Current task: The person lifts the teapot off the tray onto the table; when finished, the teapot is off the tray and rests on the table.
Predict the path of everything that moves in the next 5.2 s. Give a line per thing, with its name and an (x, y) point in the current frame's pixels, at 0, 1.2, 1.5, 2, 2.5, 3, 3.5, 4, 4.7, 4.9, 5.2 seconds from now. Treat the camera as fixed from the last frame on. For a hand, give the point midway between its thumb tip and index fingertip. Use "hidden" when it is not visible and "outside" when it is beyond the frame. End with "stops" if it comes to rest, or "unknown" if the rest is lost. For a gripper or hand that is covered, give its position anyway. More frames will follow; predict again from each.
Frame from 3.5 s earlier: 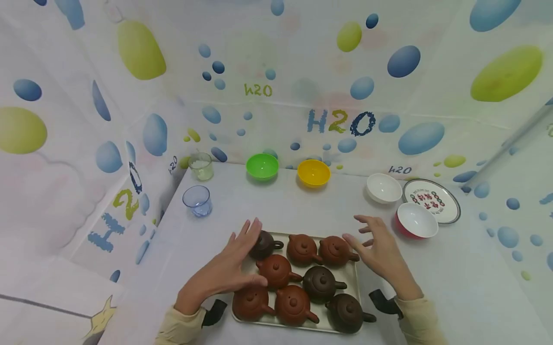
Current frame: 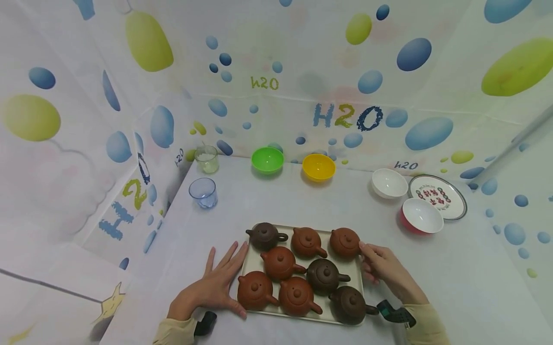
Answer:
small reddish-brown clay teapot: (345, 242) (329, 198) (306, 203) (275, 197) stops
right hand: (355, 253) (333, 207) (312, 208) (283, 201) (278, 199) (276, 199) (276, 200) (278, 198) (297, 196) (306, 210) (318, 240)

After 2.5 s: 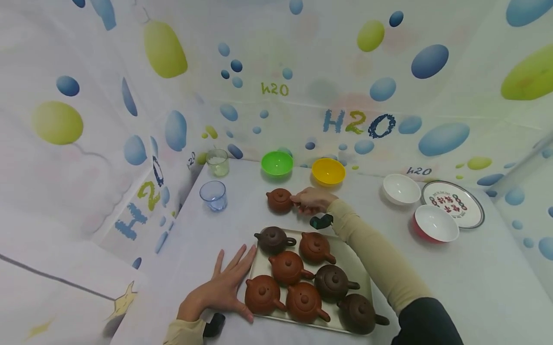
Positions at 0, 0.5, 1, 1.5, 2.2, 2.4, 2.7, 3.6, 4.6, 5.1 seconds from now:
right hand: (287, 203) (285, 203) (285, 203) (287, 202) (306, 200) (315, 215) (327, 245) (328, 250) stops

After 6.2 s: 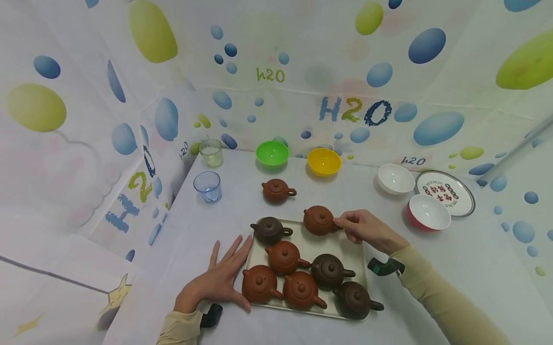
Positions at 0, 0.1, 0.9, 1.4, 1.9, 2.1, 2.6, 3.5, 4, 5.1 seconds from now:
small reddish-brown clay teapot: (319, 220) (320, 215) (311, 194) stops
right hand: (331, 226) (332, 221) (318, 199) (316, 199) (315, 198) (315, 198) (315, 198) (325, 196) (334, 217) (279, 233)

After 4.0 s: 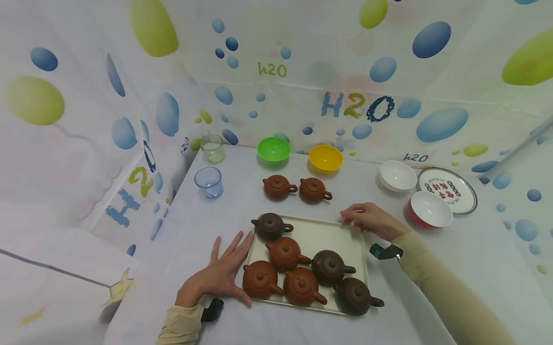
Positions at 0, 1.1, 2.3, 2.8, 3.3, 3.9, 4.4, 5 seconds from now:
small dark brown clay teapot: (270, 226) (269, 227) (269, 226) (269, 226) (270, 221) (293, 221) (331, 218) (349, 187)
right hand: (335, 215) (279, 230) (279, 231) (278, 230) (281, 226) (303, 225) (340, 225) (351, 196)

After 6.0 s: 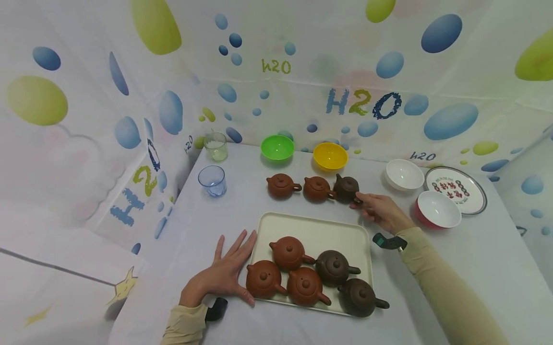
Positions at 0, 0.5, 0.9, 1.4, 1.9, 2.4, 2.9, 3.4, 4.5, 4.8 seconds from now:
round dark brown clay teapot: (333, 267) (333, 267) (333, 267) (333, 267) (333, 267) (332, 268) (332, 268) (332, 267) (341, 257) (361, 259)
right hand: (348, 196) (350, 196) (358, 199) (368, 219) (351, 267) (344, 274) (344, 273) (345, 273) (354, 265) (374, 270)

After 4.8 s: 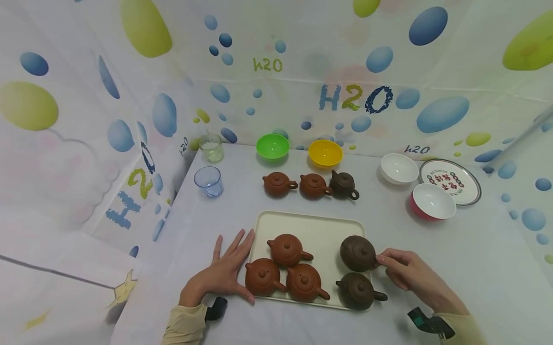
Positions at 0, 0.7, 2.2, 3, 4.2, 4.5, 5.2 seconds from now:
round dark brown clay teapot: (358, 253) (386, 224) (370, 191) stops
right hand: (371, 263) (389, 234) (373, 199) (373, 207) (371, 299) stops

